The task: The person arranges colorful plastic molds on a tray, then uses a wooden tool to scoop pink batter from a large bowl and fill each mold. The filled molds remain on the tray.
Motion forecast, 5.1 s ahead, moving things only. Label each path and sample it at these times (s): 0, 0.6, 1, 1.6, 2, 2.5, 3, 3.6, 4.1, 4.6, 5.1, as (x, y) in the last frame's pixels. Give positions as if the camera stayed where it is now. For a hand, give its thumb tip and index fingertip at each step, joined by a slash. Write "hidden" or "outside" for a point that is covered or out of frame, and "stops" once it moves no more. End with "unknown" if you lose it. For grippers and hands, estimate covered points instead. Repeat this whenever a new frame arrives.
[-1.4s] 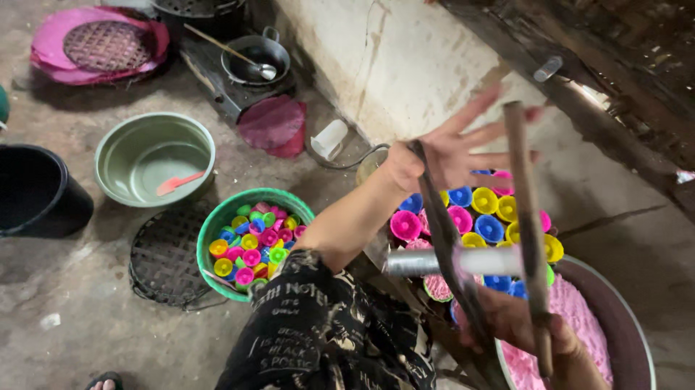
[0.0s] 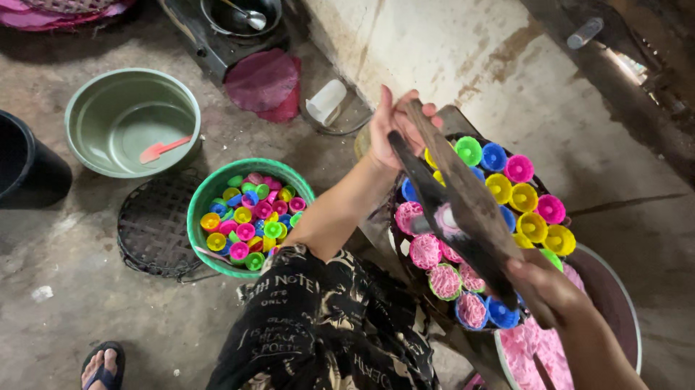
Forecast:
dark wooden press handle with metal cylinder: (447, 224) (435, 221) (436, 201) (450, 191) (446, 180) (440, 169) (429, 168) (481, 185) (554, 229) (652, 329) (640, 330)
wooden press handle with white plunger: (476, 208) (458, 208) (464, 194) (473, 177) (466, 172) (460, 163) (445, 166) (507, 177) (590, 233) (679, 352) (662, 354)
left hand: (382, 90)/(413, 96) (373, 85)/(401, 95) (384, 45)/(417, 67) (400, 48)/(432, 51) (403, 43)/(429, 51) (397, 37)/(422, 45) (378, 34)/(407, 43) (401, 170)/(394, 145) (398, 154)/(394, 149) (412, 147)/(406, 139) (405, 168)/(409, 152)
right hand: (518, 266)/(492, 261) (496, 265)/(476, 262) (503, 263)/(489, 239) (506, 213)/(483, 210) (499, 211)/(485, 222) (493, 202)/(485, 213) (470, 206)/(466, 211) (513, 238)/(491, 237) (582, 306)/(532, 300) outside/(621, 365) outside/(604, 369)

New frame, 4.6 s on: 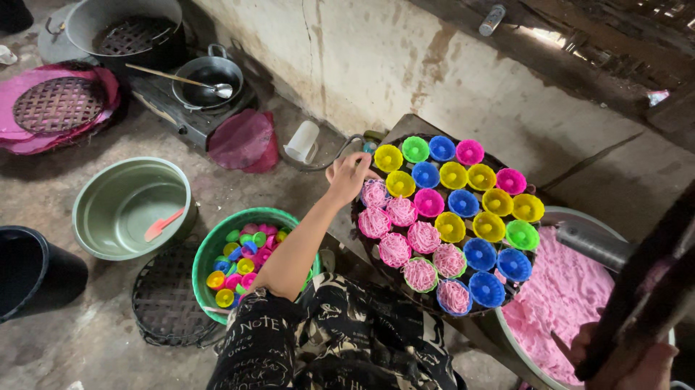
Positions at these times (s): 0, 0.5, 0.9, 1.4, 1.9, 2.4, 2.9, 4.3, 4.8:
dark wooden press handle with metal cylinder: (635, 271) (631, 276) (632, 274) (627, 268) (615, 248) (529, 295) (537, 269) (535, 303) (554, 315)
wooden press handle with white plunger: (668, 287) (660, 295) (658, 302) (663, 283) (688, 243) outside (595, 308) (505, 316) (518, 327)
long wooden spatula: (563, 348) (563, 348) (563, 348) (563, 348) (563, 348) (563, 348) (563, 348) (688, 372) outside
left hand: (368, 160)/(365, 155) (365, 181)/(367, 165) (368, 179)/(374, 167) (387, 174)/(389, 166) (572, 237)/(573, 227) (535, 275)/(532, 268) (561, 294)/(571, 272) (526, 295)/(534, 280) (551, 307)/(551, 291)
right hand: (677, 358)/(625, 317) (675, 368)/(615, 327) (675, 364)/(613, 325) (666, 360)/(605, 335) (673, 249)/(690, 232) outside (603, 345)/(602, 324) outside/(681, 371) outside

